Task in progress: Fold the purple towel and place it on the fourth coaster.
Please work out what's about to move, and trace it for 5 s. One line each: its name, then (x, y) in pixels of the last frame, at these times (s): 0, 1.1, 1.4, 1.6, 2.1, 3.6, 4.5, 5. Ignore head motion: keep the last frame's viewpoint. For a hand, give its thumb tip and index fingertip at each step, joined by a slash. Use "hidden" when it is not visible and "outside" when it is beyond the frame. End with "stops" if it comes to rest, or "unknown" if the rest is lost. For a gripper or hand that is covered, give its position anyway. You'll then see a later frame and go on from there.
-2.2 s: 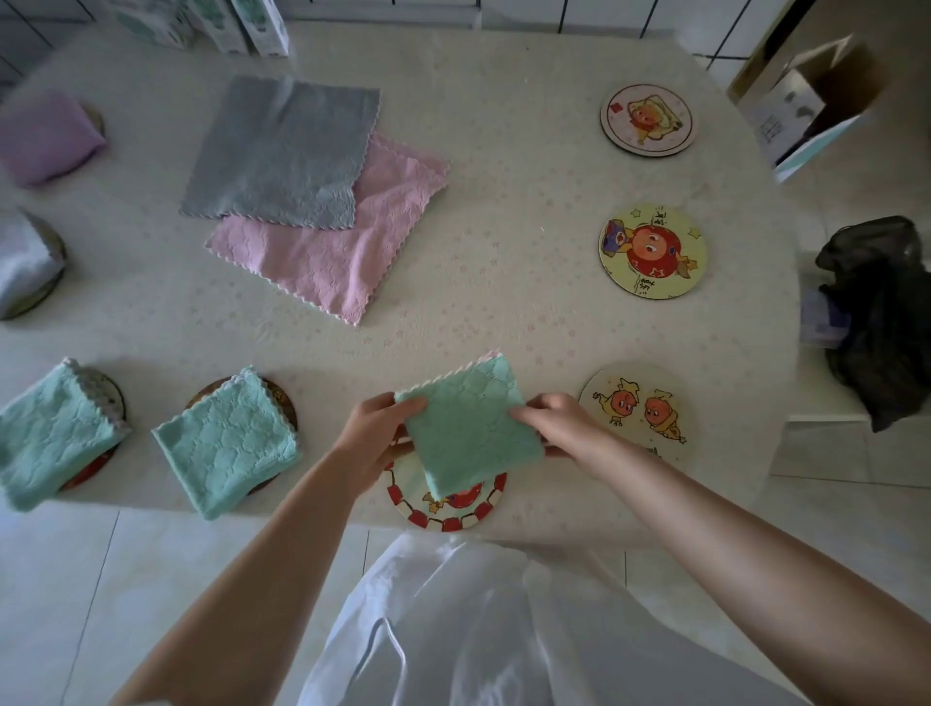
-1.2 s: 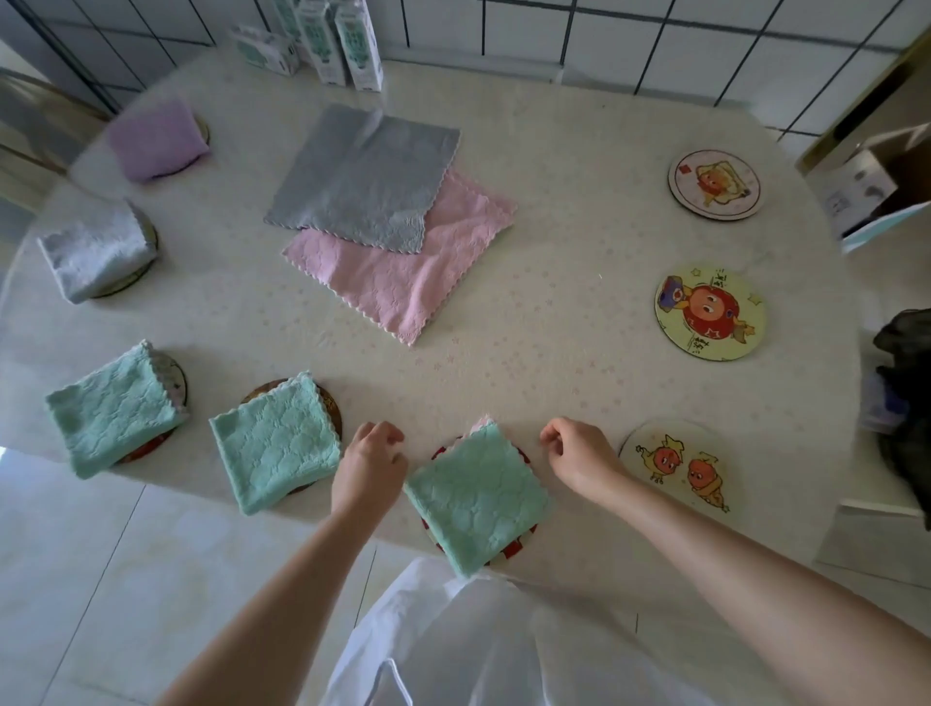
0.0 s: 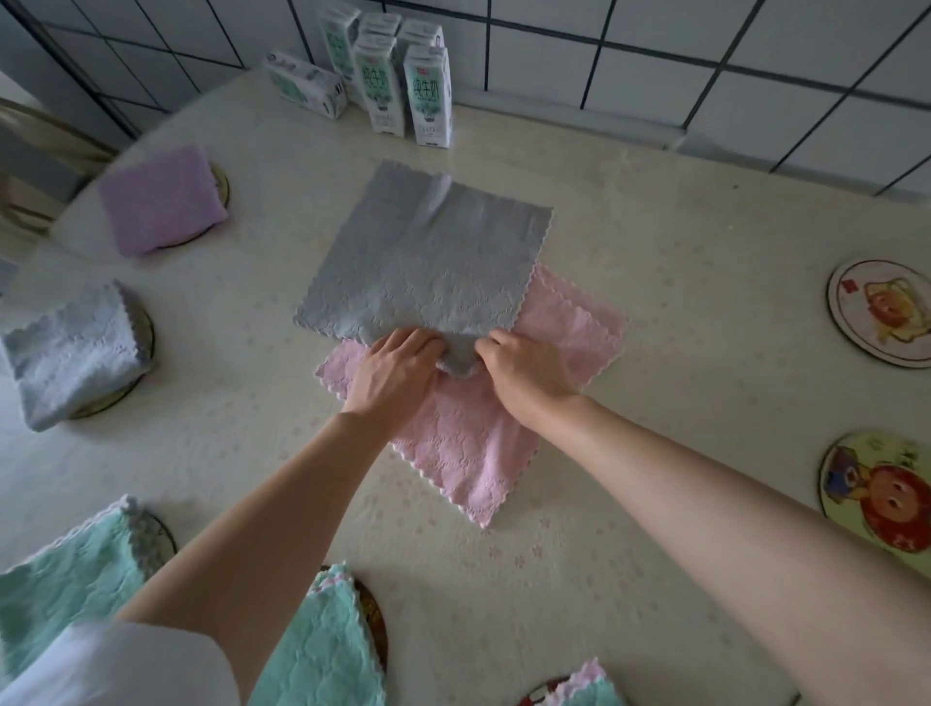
purple and grey towel: (429, 262) (570, 222) (821, 344) outside outside (885, 698) (892, 698) outside
left hand: (433, 373)/(439, 353) (412, 227)/(440, 179) (619, 315)/(645, 265) (735, 523)/(760, 475) outside (675, 603)/(676, 613) (687, 586)/(674, 581) (734, 601)/(727, 559)
right hand: (493, 357)/(489, 355) (720, 227)/(692, 202) outside outside outside outside (930, 591)/outside outside

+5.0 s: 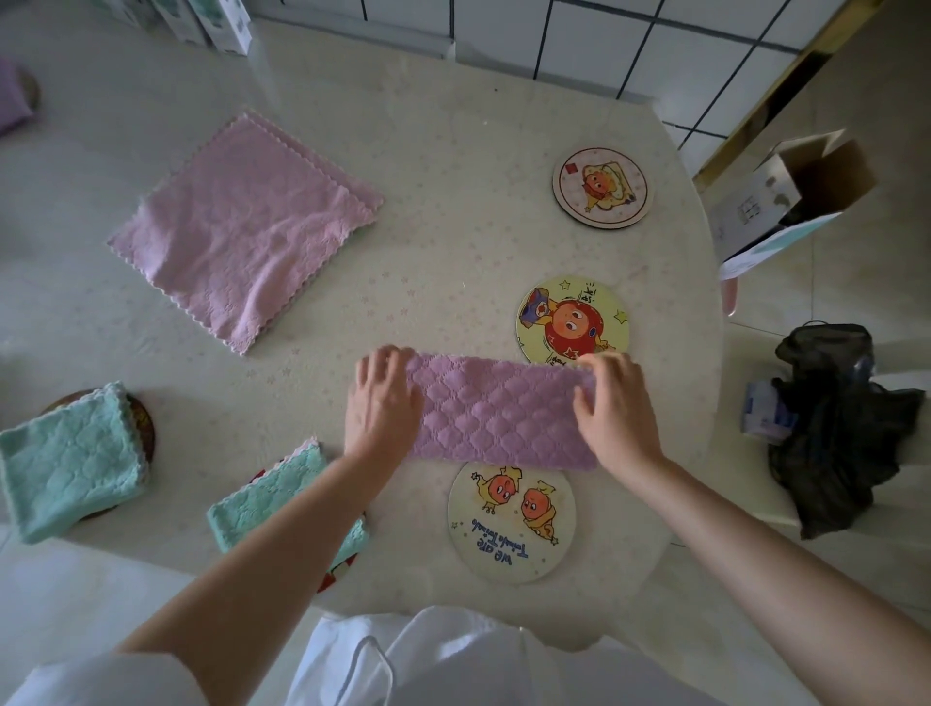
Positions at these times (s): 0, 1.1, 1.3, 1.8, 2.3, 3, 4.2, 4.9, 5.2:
purple and grey towel: (499, 412) (486, 408) (488, 409) (485, 435) (471, 476) (454, 431) stops
left hand: (409, 384)/(410, 356) (405, 513)/(389, 450) (414, 496)/(393, 438) (509, 527)/(517, 470) (448, 548)/(480, 528) (422, 460)/(431, 468) (385, 397)/(377, 393) (408, 445)/(416, 399) (407, 416)/(399, 379)
right hand: (579, 390)/(583, 364) (598, 506)/(569, 472) (590, 485)/(569, 470) (539, 522)/(527, 517) (562, 521)/(508, 499) (497, 455)/(497, 453) (489, 403)/(503, 427) (501, 447)/(516, 420) (496, 439)/(512, 432)

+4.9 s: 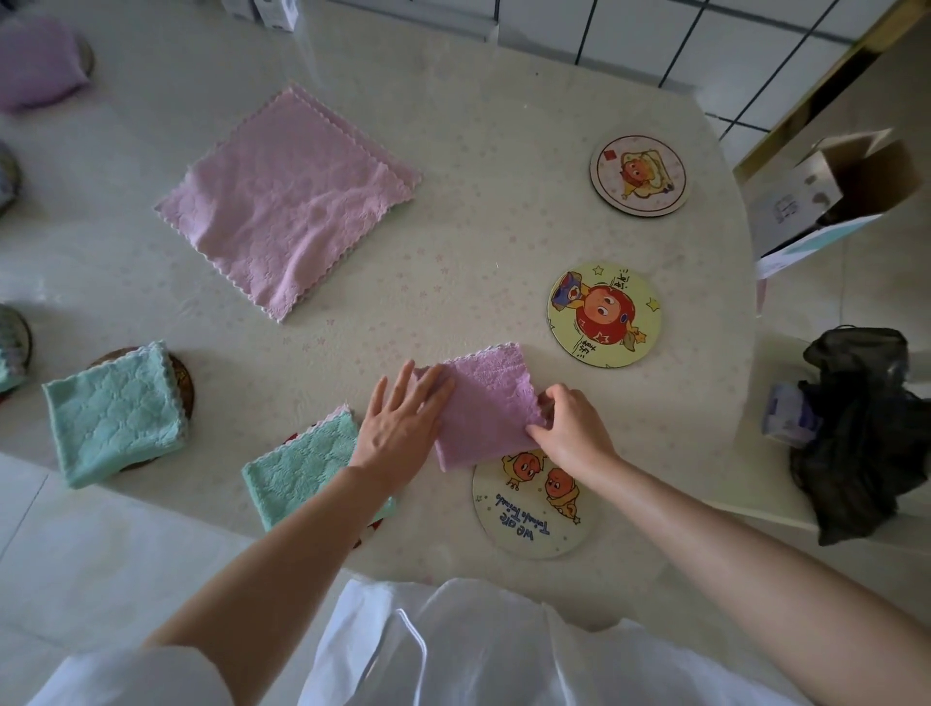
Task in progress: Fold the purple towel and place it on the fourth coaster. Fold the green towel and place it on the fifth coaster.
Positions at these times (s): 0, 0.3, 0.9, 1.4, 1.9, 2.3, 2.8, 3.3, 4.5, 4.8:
purple and grey towel: (483, 405) (483, 405) (499, 409) (537, 489) stops
green and pink towel: (285, 201) (285, 201) (285, 201) (285, 201) (285, 201) (285, 201) (285, 201) (279, 190) (317, 102) (431, 119)
left hand: (437, 418)/(447, 373) (437, 389)/(431, 353) (448, 399)/(447, 375) (473, 483)/(476, 463) (460, 474)/(461, 463) (385, 394)/(394, 379) (303, 312)/(309, 287) (333, 274)/(322, 247) (218, 140)/(232, 108) (322, 125)/(335, 96)
right hand: (528, 425)/(543, 400) (524, 417)/(539, 412) (543, 410)/(555, 410) (589, 503)/(605, 492) (600, 507)/(610, 492) (574, 416)/(570, 400) (426, 254)/(426, 242) (404, 197)/(392, 183) (411, 10)/(401, 7) (565, 67)/(541, 36)

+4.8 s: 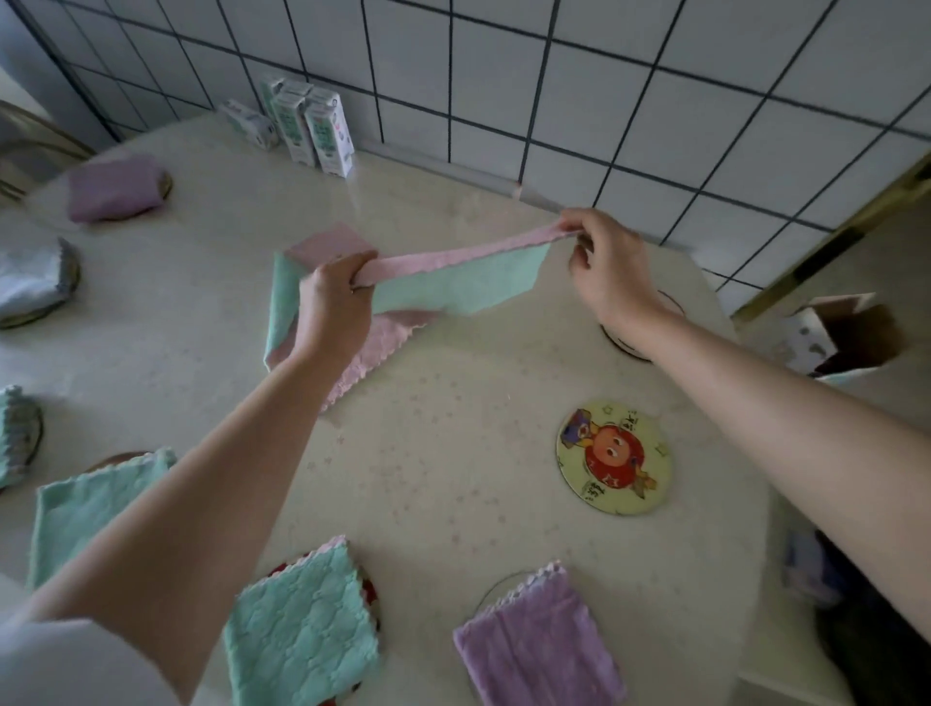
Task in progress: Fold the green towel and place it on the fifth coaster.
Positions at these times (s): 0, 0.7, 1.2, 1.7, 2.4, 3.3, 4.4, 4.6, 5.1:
green and pink towel: (460, 272) (538, 487) (534, 476) (515, 467) (515, 460) (518, 458) (509, 461) (509, 480) (523, 525)
left hand: (364, 278)/(379, 254) (477, 611)/(495, 571) (457, 553)/(457, 546) (420, 479)/(427, 492) (418, 461)/(421, 482) (531, 555)/(520, 509) (524, 530)/(499, 471) (550, 543)/(533, 487) (535, 591)/(546, 545)
right hand: (583, 249)/(562, 224) (693, 548)/(678, 542) (647, 471)/(652, 465) (594, 401)/(590, 395) (587, 385)/(591, 393) (622, 494)/(583, 480) (608, 518)/(586, 511) (586, 552)/(567, 543) (613, 526)/(559, 521)

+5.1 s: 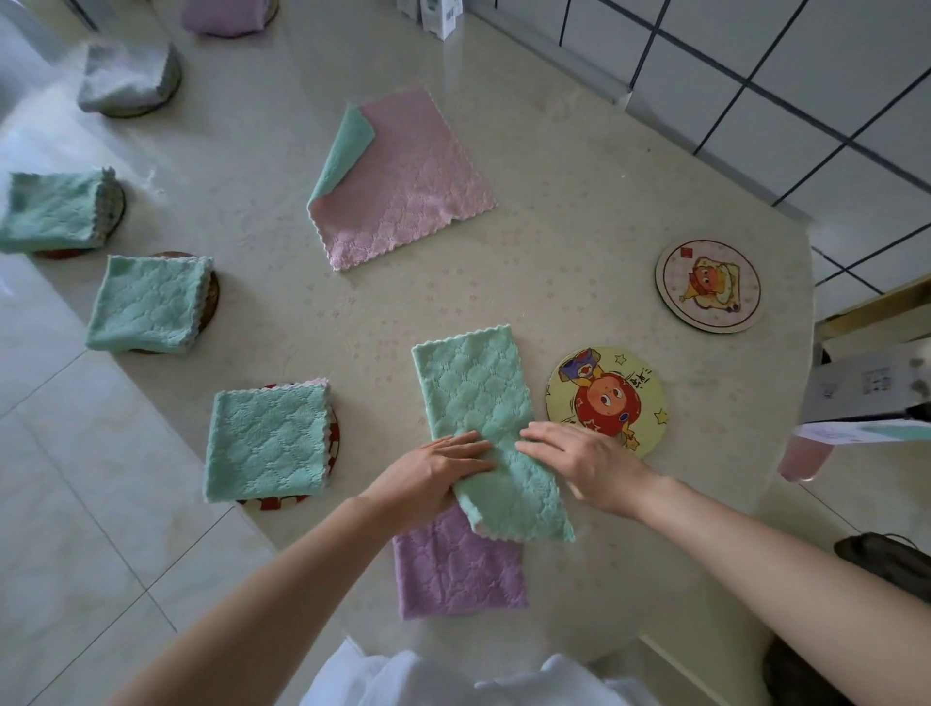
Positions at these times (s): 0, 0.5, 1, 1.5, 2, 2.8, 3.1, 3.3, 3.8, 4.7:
green and pink towel: (489, 432) (474, 386) (470, 381) (469, 379) (468, 379) (480, 383) (550, 381) (594, 393) (609, 410) (606, 402)
left hand: (473, 487)/(499, 454) (458, 409)/(444, 434) (444, 383)/(447, 394) (445, 402)/(443, 359) (450, 423)/(459, 385) (446, 389)/(420, 385) (508, 386)/(502, 390) (546, 391)/(542, 394) (553, 400)/(550, 399) (373, 269)/(386, 242)
right hand: (574, 465)/(521, 439) (519, 417)/(525, 425) (508, 369)/(524, 384) (507, 373)/(523, 350) (512, 428)/(503, 408) (512, 377)/(534, 366) (589, 378)/(588, 378) (633, 400)/(630, 396) (650, 422)/(659, 421) (523, 232)/(499, 215)

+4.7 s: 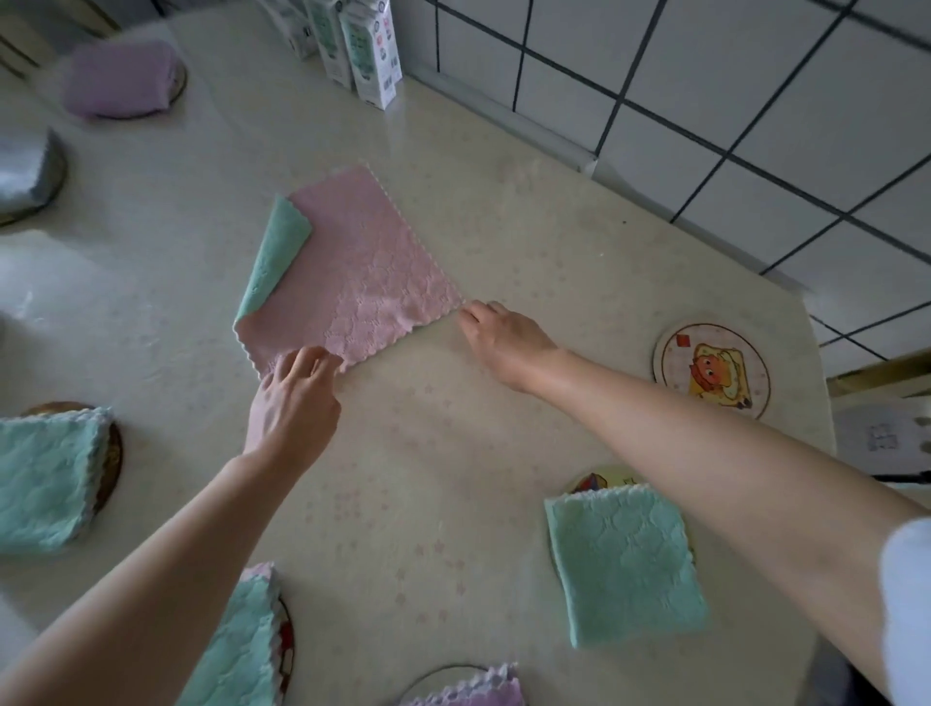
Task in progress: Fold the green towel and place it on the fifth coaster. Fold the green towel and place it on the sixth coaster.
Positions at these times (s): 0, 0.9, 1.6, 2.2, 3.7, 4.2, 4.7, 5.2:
green and pink towel: (346, 274) (329, 246) (454, 476) (449, 546) (437, 535) (432, 507) (433, 467) (433, 448)
left hand: (321, 403)/(335, 366) (241, 335)/(256, 326) (329, 610)/(364, 584) (329, 666)/(362, 645) (422, 558)/(425, 525) (415, 627)/(425, 597) (320, 493)/(312, 476) (320, 423)/(326, 434)
right hand: (499, 338)/(469, 318) (410, 199)/(402, 201) (613, 541)/(588, 529) (617, 632)/(597, 634) (576, 606)/(564, 608) (565, 542)/(552, 541) (544, 405)/(545, 406) (532, 380)/(538, 385)

